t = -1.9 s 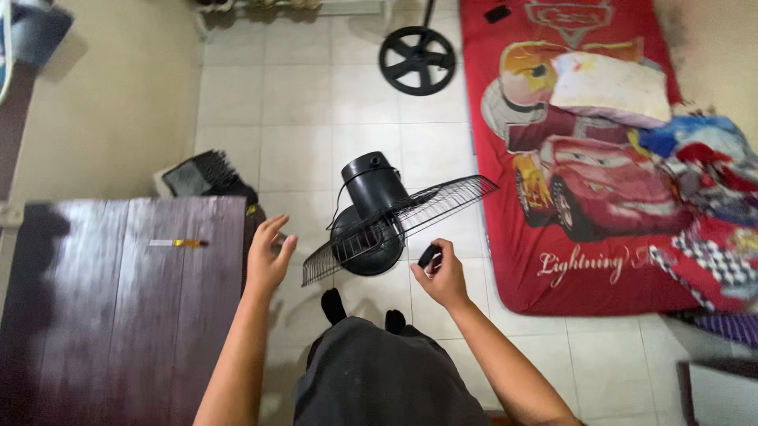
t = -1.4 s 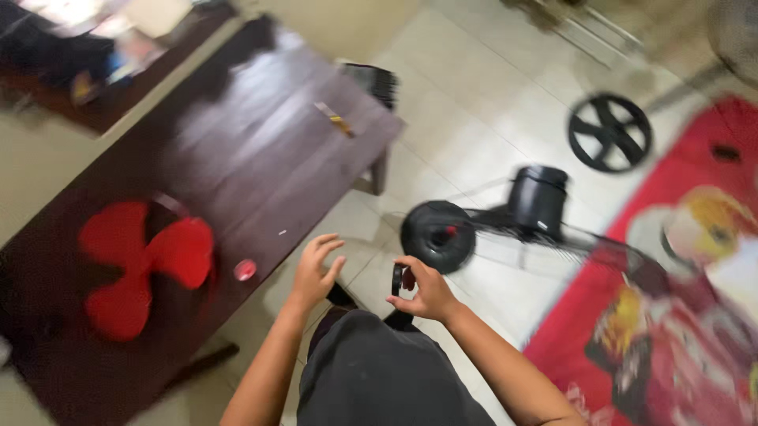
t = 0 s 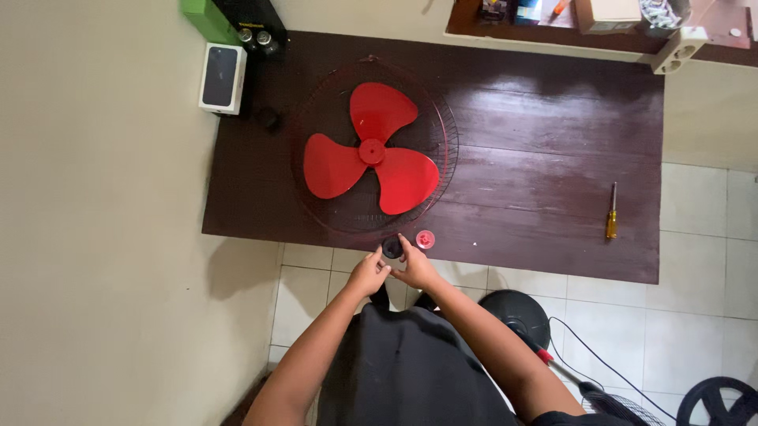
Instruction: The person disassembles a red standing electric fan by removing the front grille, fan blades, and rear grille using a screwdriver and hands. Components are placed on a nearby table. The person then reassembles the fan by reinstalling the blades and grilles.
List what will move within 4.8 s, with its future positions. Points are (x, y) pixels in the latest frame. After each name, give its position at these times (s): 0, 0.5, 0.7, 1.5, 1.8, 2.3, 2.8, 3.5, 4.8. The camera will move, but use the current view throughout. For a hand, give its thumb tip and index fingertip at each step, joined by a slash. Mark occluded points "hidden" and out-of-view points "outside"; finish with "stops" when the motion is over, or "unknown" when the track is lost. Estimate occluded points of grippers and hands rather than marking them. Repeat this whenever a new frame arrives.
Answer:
black plastic locking nut: (392, 247) (395, 250) (400, 254) (378, 234) stops
black wire rear fan grille: outside outside outside outside outside outside outside outside (415, 248)
left hand: (392, 266)/(381, 242) (390, 275)/(383, 243) (392, 284)/(389, 251) (503, 359)/(515, 355) outside/(590, 418) outside (648, 422)/(656, 419) (617, 391)/(608, 393) (315, 282)/(321, 266)
right hand: (388, 272)/(398, 229) (393, 270)/(406, 232) (397, 275)/(412, 238) (539, 391)/(554, 380) outside outside outside outside (516, 303)/(525, 282)

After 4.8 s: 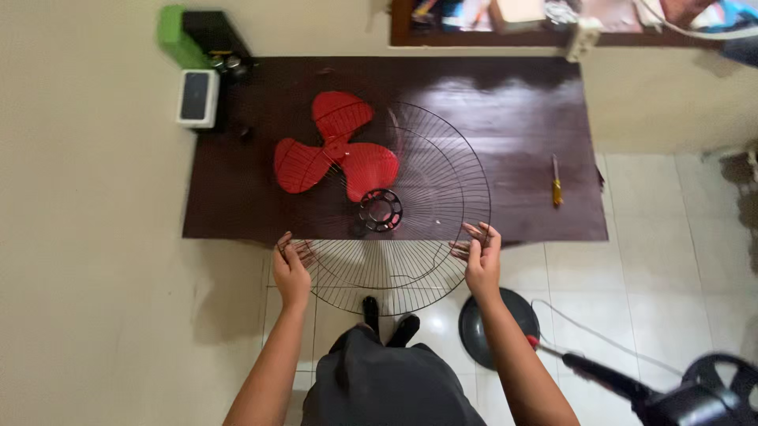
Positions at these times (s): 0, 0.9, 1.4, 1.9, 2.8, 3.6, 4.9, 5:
black wire rear fan grille: (380, 209) (313, 142) (321, 145) (346, 125) stops
standing fan body with black motor: (663, 405) (663, 405) (663, 405) (663, 405) (663, 405) (656, 360) (670, 356) (670, 356)
left hand: (288, 246)/(293, 233) (220, 154)/(220, 149) (238, 146)/(234, 142) (302, 120)/(293, 99) (530, 309)/(549, 302) (639, 350)/(654, 337) (632, 342)/(647, 332) (621, 335)/(633, 326)
right hand: (475, 241)/(479, 223) (379, 149)/(386, 135) (381, 150)/(389, 134) (408, 163)/(422, 150) (594, 388)/(597, 382) (659, 399)/(679, 398) (682, 411)/(698, 408) (700, 419)/(712, 414)

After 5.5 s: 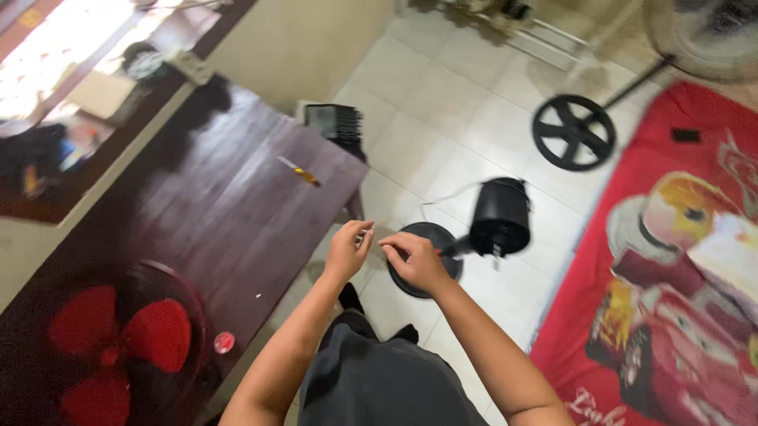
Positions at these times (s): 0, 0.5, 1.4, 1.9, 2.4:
yellow-handled screwdriver: (300, 172) (300, 172) (335, 175) (450, 236) (520, 254)
left hand: (372, 233)/(371, 224) (292, 186)/(291, 188) (316, 177)/(317, 179) (449, 215)/(449, 224) (488, 180)/(488, 168)
right hand: (386, 248)/(382, 243) (322, 183)/(326, 183) (343, 196)/(349, 194) (446, 259)/(450, 246) (514, 270)/(514, 270)

